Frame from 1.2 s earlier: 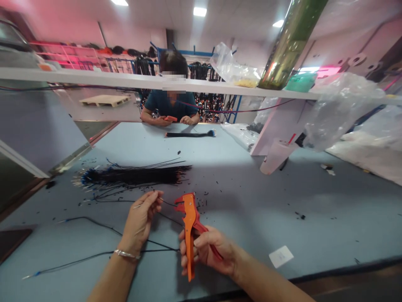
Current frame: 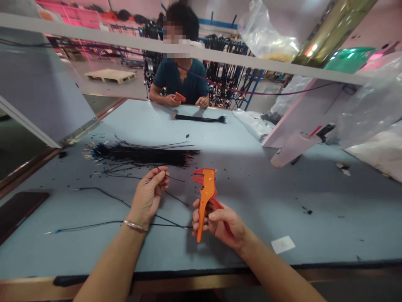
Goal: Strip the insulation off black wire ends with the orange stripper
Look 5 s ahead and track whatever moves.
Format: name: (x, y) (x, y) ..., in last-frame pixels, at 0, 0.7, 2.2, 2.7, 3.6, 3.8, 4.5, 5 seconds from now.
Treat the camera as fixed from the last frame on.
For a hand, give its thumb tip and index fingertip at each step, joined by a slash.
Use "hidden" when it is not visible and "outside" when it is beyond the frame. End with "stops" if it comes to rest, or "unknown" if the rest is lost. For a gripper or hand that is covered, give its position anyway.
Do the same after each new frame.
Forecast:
orange wire stripper: (207, 195) (202, 199) (226, 186) (209, 196) (218, 187) (213, 191) (212, 190) (210, 193)
black wire with blue terminal: (166, 174) (169, 176) (173, 177) (175, 178) (169, 182) (165, 180) (180, 195) (170, 185)
left hand: (168, 172)/(166, 169) (170, 174)/(168, 171) (155, 169)/(161, 172) (187, 194)/(193, 182) (176, 180)/(175, 182) (176, 177)/(177, 180) (189, 193)/(186, 203) (177, 177)/(181, 177)
right hand: (209, 219)/(197, 206) (207, 228)/(193, 214) (217, 199)/(218, 202) (200, 215)/(203, 219) (219, 201)/(211, 196) (215, 207)/(205, 200) (215, 210)/(203, 202) (213, 214)/(201, 206)

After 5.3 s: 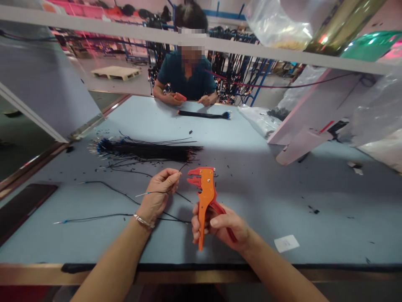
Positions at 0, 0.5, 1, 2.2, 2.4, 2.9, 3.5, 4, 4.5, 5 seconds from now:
orange wire stripper: (206, 196) (210, 192) (211, 190) (218, 185) (219, 185) (216, 185) (213, 188) (213, 189) (206, 193) (217, 185)
black wire with blue terminal: (171, 184) (179, 190) (181, 180) (200, 193) (200, 193) (200, 193) (201, 193) (198, 198) (187, 196) (160, 179)
left hand: (181, 174)/(178, 177) (188, 181)/(188, 182) (184, 178)/(183, 178) (200, 193)/(199, 192) (200, 193)/(198, 192) (204, 194)/(202, 193) (205, 195)/(203, 194) (199, 190)/(199, 199) (187, 177)/(189, 181) (162, 165)/(164, 165)
right hand: (212, 225)/(197, 214) (215, 218)/(201, 208) (214, 211)/(202, 202) (211, 206)/(206, 195) (214, 206)/(207, 194) (206, 211)/(204, 195) (211, 211)/(202, 201) (206, 219)/(202, 202) (202, 225)/(196, 209) (211, 208)/(207, 197)

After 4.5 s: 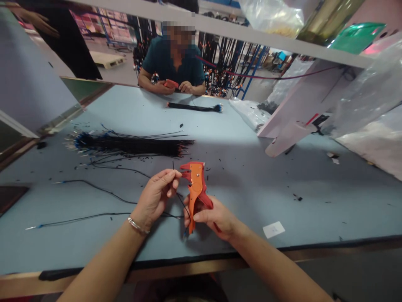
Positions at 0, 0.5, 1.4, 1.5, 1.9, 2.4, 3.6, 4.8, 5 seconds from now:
orange wire stripper: (197, 188) (208, 179) (197, 190) (196, 192) (197, 192) (200, 190) stops
black wire with blue terminal: (177, 191) (148, 176) (169, 177) stops
left hand: (176, 172)/(180, 176) (150, 160)/(152, 160) (173, 177)/(177, 174) (172, 177)/(177, 174) (171, 176)/(177, 173) (171, 175)/(176, 173) (172, 177)/(178, 175) (170, 177)/(175, 174) (169, 177)/(175, 174)
right hand: (194, 219)/(188, 204) (202, 202)/(198, 191) (199, 217)/(188, 206) (199, 218)/(188, 208) (197, 217)/(188, 209) (196, 214)/(192, 211) (193, 212)/(198, 216) (195, 208)/(197, 213) (195, 209)/(196, 211)

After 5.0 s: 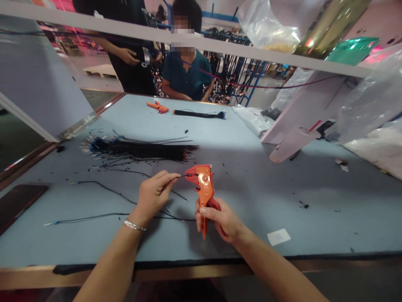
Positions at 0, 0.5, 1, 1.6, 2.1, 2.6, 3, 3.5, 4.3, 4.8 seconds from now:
orange wire stripper: (205, 192) (205, 191) (204, 193) (205, 192) (223, 180) (195, 206) (183, 219) (191, 206) (204, 191) (206, 191)
black wire with blue terminal: (172, 180) (171, 181) (172, 180) (174, 180) (175, 164) (163, 182) (159, 187) (151, 180) (166, 184) (164, 179)
left hand: (175, 180)/(180, 177) (173, 179)/(180, 178) (173, 180)/(181, 179) (177, 181)/(182, 179) (169, 175)/(171, 175) (158, 166)/(164, 170) (155, 170)/(151, 175) (143, 166)/(138, 178) (171, 172)/(177, 181) (165, 170)/(171, 172)
right hand: (199, 211)/(200, 214) (201, 211)/(198, 212) (198, 212)/(201, 219) (198, 207)/(203, 217) (210, 192)/(212, 196) (200, 215)/(203, 217) (195, 221)/(196, 222) (197, 220)/(197, 220) (199, 214)/(194, 199) (199, 210)/(196, 198)

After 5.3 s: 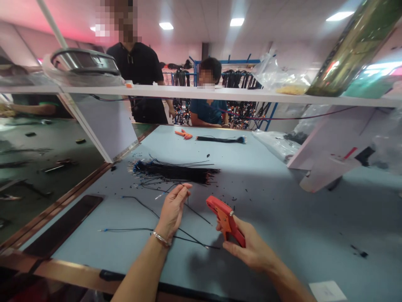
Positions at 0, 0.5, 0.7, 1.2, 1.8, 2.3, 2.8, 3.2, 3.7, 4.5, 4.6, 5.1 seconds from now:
orange wire stripper: (236, 218) (242, 222) (248, 222) (241, 231) (247, 230) (245, 221) (242, 214) (238, 218) (239, 216) (256, 224) (264, 225) (268, 225)
black wire with blue terminal: (185, 189) (185, 187) (186, 188) (188, 188) (192, 199) (198, 196) (198, 201) (197, 200) (212, 211) (208, 211) (212, 212) (218, 221)
left hand: (187, 187)/(189, 186) (186, 188)/(188, 186) (188, 188)/(190, 186) (191, 188)/(191, 186) (195, 191)/(196, 194) (201, 196)/(206, 202) (205, 198)/(205, 207) (203, 197)/(204, 200) (221, 212)/(223, 214) (220, 209)/(223, 212) (222, 211)/(225, 215) (231, 215)/(231, 229)

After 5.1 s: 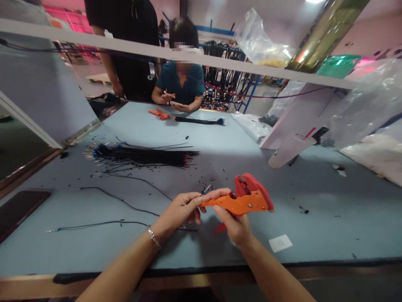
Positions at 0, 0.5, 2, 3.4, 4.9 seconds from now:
orange wire stripper: (241, 202) hidden (207, 196) (209, 191) (210, 190)
black wire with blue terminal: (195, 204) (186, 217) (186, 203) (186, 200) (181, 204)
left hand: (208, 197)/(207, 209) (197, 191)/(199, 194) (192, 201)/(183, 210) (195, 194)/(191, 203) (197, 191)/(193, 199)

